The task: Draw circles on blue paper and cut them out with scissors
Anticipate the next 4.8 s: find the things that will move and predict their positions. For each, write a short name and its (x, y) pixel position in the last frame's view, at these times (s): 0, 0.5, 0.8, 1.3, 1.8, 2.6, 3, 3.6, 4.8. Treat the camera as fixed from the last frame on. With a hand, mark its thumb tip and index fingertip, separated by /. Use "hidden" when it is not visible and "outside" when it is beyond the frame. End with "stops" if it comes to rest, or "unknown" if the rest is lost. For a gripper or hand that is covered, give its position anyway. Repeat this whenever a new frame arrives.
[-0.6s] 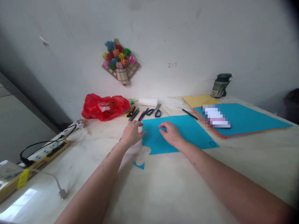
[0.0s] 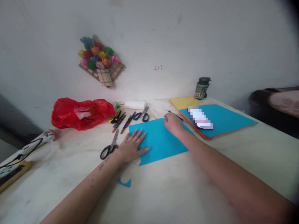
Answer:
small round blue paper cutout: hidden hidden hidden (147, 142) (147, 142) (144, 146) (144, 149) (147, 149) (149, 145)
black pen: (176, 116) (173, 114) (167, 107) (163, 131) (163, 143) (163, 138) (161, 146) (162, 148) (164, 145)
right hand: (166, 119)/(163, 118) (172, 118)/(173, 118) (165, 112)/(167, 112) (154, 131)/(154, 130) (152, 140)/(149, 137) (152, 136)/(149, 136) (149, 145)/(147, 140) (152, 146)/(148, 143) (154, 143)/(151, 139)

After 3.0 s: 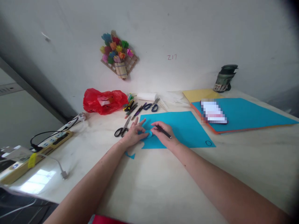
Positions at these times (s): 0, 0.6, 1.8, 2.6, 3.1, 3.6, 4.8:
small round blue paper cutout: (149, 133) (152, 134) (154, 130) (155, 130) (154, 131) (154, 131) (154, 129)
blue paper sheet with a cut corner: (176, 129) (176, 129) (176, 129) (176, 129) (176, 129) (176, 129) (169, 124)
left hand: (148, 134)/(146, 135) (149, 135)/(150, 137) (153, 133)/(151, 134) (153, 129)/(152, 130) stops
right hand: (153, 129)/(152, 126) (155, 131)/(153, 128) (158, 129)/(155, 126) (159, 127)/(157, 124) (158, 127)/(157, 123) (158, 127)/(158, 123) (156, 129)/(154, 123)

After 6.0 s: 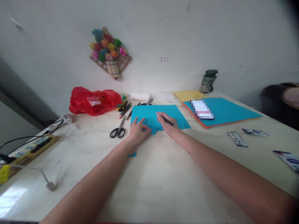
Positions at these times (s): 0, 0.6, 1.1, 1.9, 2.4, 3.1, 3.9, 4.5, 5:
small round blue paper cutout: (153, 131) (156, 132) (153, 128) (154, 129) (153, 130) (153, 129) (146, 121) (145, 123) (150, 125)
black pen: (167, 121) (175, 116) (170, 122) (174, 120) (169, 120) (172, 128) (167, 131) (162, 133) (159, 132)
blue paper sheet with a cut corner: (159, 118) (160, 117) (164, 125) stops
left hand: (151, 131)/(150, 132) (154, 133)/(151, 134) (151, 127)/(149, 128) (153, 134)/(152, 129) (155, 136)/(152, 129) (154, 132)/(150, 131) (150, 122)/(145, 127) (144, 119)/(143, 123) (150, 122)/(148, 125)
right hand: (159, 115)/(156, 115) (161, 120)/(159, 123) (160, 121)/(159, 122) (159, 125)/(159, 126) (156, 126)/(157, 128) (159, 125)/(156, 125) (161, 125)/(158, 121) (165, 125)/(159, 117) (161, 123)/(158, 122)

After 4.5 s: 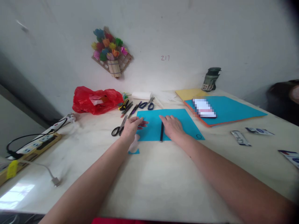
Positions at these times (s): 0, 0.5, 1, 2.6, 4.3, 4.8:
small round blue paper cutout: (145, 121) (151, 123) (155, 122) (115, 109) (130, 108) (146, 118)
large black-handled scissors: (121, 127) (121, 127) (121, 127) (121, 127) (134, 126) (157, 123)
left hand: (145, 117)/(144, 122) (150, 120)/(149, 123) (153, 123)/(153, 126) (116, 109)/(115, 110) (131, 108)/(130, 108) (148, 118)/(148, 120)
right hand: (166, 123)/(160, 116) (162, 122)/(159, 121) (161, 121)/(157, 122) (136, 129)/(131, 129) (136, 129)/(135, 123) (156, 125)/(155, 119)

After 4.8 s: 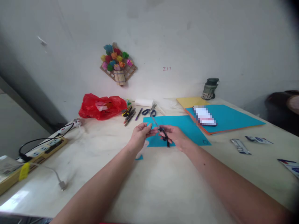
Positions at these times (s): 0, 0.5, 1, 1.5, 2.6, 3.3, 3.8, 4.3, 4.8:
small round blue paper cutout: (150, 125) (155, 131) (155, 131) (156, 131) (154, 133) (153, 133) (157, 131) (160, 133) (157, 133)
large black-handled scissors: (160, 129) (166, 128) (168, 135) (167, 135) (166, 137) (165, 137) (168, 125) (168, 124) (167, 128)
left hand: (153, 125)/(152, 127) (158, 132)/(157, 132) (158, 132)/(156, 133) (157, 131)/(156, 132) (156, 132)/(154, 133) (155, 132)/(154, 132) (155, 130)/(155, 129) (156, 130)/(159, 133) (158, 133)/(156, 133)
right hand: (159, 132)/(158, 126) (165, 130)/(162, 131) (168, 136)/(165, 140) (168, 136)/(166, 141) (166, 139)/(170, 145) (166, 141)/(168, 145) (165, 133)/(163, 126) (162, 131)/(163, 123) (165, 133)/(163, 129)

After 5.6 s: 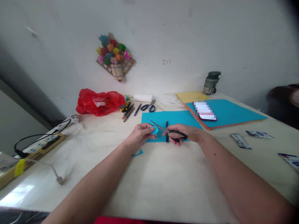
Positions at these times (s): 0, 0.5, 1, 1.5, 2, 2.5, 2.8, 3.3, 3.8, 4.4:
small round blue paper cutout: (155, 130) (153, 129) (151, 127) stops
large black-handled scissors: (167, 131) (166, 131) (164, 131) stops
left hand: (155, 129)/(153, 131) (154, 128)/(151, 129) (152, 126)/(149, 127) stops
right hand: (167, 134)/(164, 137) (167, 134)/(164, 137) (162, 133)/(163, 138) (163, 132)/(162, 138) (162, 133)/(161, 137) (162, 134)/(160, 137) (162, 135)/(160, 137) (161, 135)/(161, 139) stops

